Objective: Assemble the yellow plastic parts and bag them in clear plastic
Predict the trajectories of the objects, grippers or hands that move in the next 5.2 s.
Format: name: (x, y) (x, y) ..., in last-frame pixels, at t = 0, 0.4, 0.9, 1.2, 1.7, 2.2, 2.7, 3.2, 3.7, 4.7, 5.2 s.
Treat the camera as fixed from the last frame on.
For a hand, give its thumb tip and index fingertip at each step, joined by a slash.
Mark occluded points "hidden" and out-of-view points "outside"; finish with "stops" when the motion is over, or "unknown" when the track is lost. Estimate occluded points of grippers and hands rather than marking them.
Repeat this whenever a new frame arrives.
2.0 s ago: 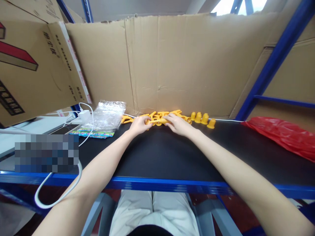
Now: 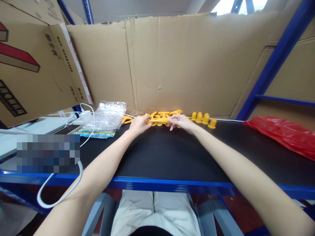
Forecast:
yellow corkscrew with sleeve: (158, 120) (159, 120) (159, 123) (159, 122) (160, 121) (159, 122) (159, 121) (160, 121) (161, 122) (163, 113) (181, 110)
left hand: (150, 123)/(150, 119) (150, 124)/(151, 120) (152, 125)/(153, 122) (152, 124)/(153, 121) (152, 124)/(153, 120) (152, 125)/(153, 121) (152, 124)/(152, 121) (152, 123)/(153, 119) (153, 123)/(154, 119) (144, 118)/(144, 107) (138, 127)/(137, 121)
right hand: (167, 119)/(169, 122) (166, 120)/(167, 118) (165, 126)/(161, 120) (165, 125)/(162, 121) (165, 124)/(162, 121) (165, 126)/(163, 121) (164, 125)/(163, 121) (164, 125)/(165, 126) (164, 127)/(163, 124) (169, 121)/(169, 114) (181, 114)/(185, 109)

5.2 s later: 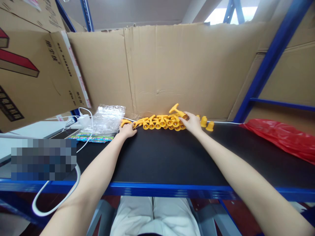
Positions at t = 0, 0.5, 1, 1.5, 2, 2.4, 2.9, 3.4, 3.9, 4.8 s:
yellow corkscrew with sleeve: (179, 113) (172, 115) stops
yellow T-handle corkscrew: hidden hidden hidden hidden hidden (128, 122) (130, 123) (133, 121) (139, 130) (143, 133)
yellow bell-shaped sleeve: (210, 127) (210, 127) (210, 127) (208, 126) (200, 129) (191, 125) (191, 125) (191, 125) (191, 125) (180, 132)
left hand: (137, 130)/(135, 125) (137, 130)/(136, 129) (137, 130)/(136, 126) (137, 130)/(138, 128) (136, 130)/(138, 127) (135, 129)/(135, 126) (133, 128)/(137, 124) (136, 118)/(140, 114) (142, 121)/(141, 117) (138, 134)/(142, 129)
right hand: (179, 117)/(183, 112) (172, 118)/(175, 115) (171, 117)/(176, 117) (204, 127)/(204, 123) (196, 128)/(197, 124) (186, 130)/(189, 127) (186, 129)/(188, 127) (186, 129)/(188, 128) (186, 129)/(188, 127) (179, 139)/(182, 136)

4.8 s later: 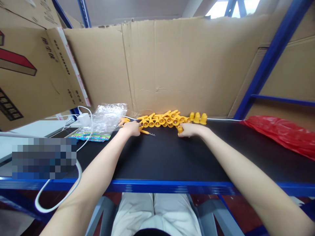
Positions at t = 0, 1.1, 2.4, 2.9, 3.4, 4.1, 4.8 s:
yellow T-handle corkscrew: (143, 131) (148, 133) (151, 124) (152, 123) stops
yellow bell-shaped sleeve: (180, 129) (168, 131) (165, 125) (164, 123) (164, 121) stops
left hand: (138, 132)/(142, 127) (144, 135)/(145, 133) (151, 127)/(152, 123) (150, 126)/(150, 121) (150, 125)/(150, 120) (150, 124)/(149, 120) (153, 125)/(150, 120)
right hand: (179, 137)/(182, 134) (169, 134)/(168, 133) (165, 128)/(161, 122) (167, 122)/(166, 122) (168, 121)/(167, 121) (167, 124)/(166, 117) (167, 124)/(166, 117)

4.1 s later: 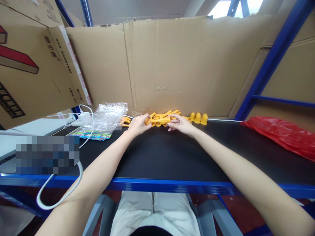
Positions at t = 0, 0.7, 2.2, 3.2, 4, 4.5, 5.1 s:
yellow T-handle corkscrew: (152, 121) (152, 121) (158, 112) (166, 108) (170, 116) (173, 115) (173, 115)
yellow bell-shaped sleeve: (165, 121) (165, 120) (171, 112) (167, 116) (176, 120) hidden hidden
yellow T-handle corkscrew: hidden hidden hidden (126, 120) (126, 119) (129, 112) (129, 107)
left hand: (151, 124)/(150, 119) (153, 124)/(150, 119) (151, 122)/(150, 109) (137, 127)/(136, 128) (133, 125)/(135, 120) (131, 115)/(134, 110) (129, 114)/(134, 107)
right hand: (168, 124)/(167, 117) (168, 123)/(167, 117) (175, 112)/(175, 113) (167, 117)/(166, 113) (170, 116)/(171, 111) (190, 117)/(190, 114) (190, 118)/(190, 115)

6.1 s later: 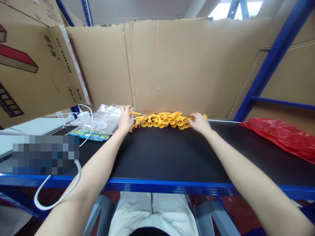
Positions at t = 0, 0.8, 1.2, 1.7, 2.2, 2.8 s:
yellow T-handle corkscrew: (131, 113) (135, 118) (134, 118) (137, 118) stops
left hand: (130, 116)/(132, 107) (139, 117)/(139, 120) (138, 117)/(139, 119) (139, 120)/(140, 120) (141, 120)/(141, 122) (142, 121)/(143, 123)
right hand: (189, 119)/(189, 117) (205, 121)/(205, 117) (203, 123)/(204, 119) (203, 125)/(203, 121) (198, 124)/(200, 122) (202, 122)/(203, 121)

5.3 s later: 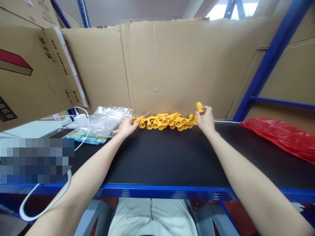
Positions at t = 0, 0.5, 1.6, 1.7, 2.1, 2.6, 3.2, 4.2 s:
yellow T-handle corkscrew: (136, 121) (143, 126) (148, 126) (148, 126) (148, 125) stops
yellow bell-shaped sleeve: (200, 108) (166, 122) (161, 124) stops
left hand: (139, 124)/(137, 122) (142, 129)/(142, 125) (146, 128)/(146, 124) (146, 128)/(146, 123) (146, 126)/(146, 122) stops
right hand: (197, 113)/(201, 107) (170, 125)/(165, 121) (163, 126)/(161, 121) (163, 124)/(162, 121) (162, 127)/(164, 120) (162, 124)/(162, 123) (162, 124)/(162, 121) (163, 127)/(161, 121)

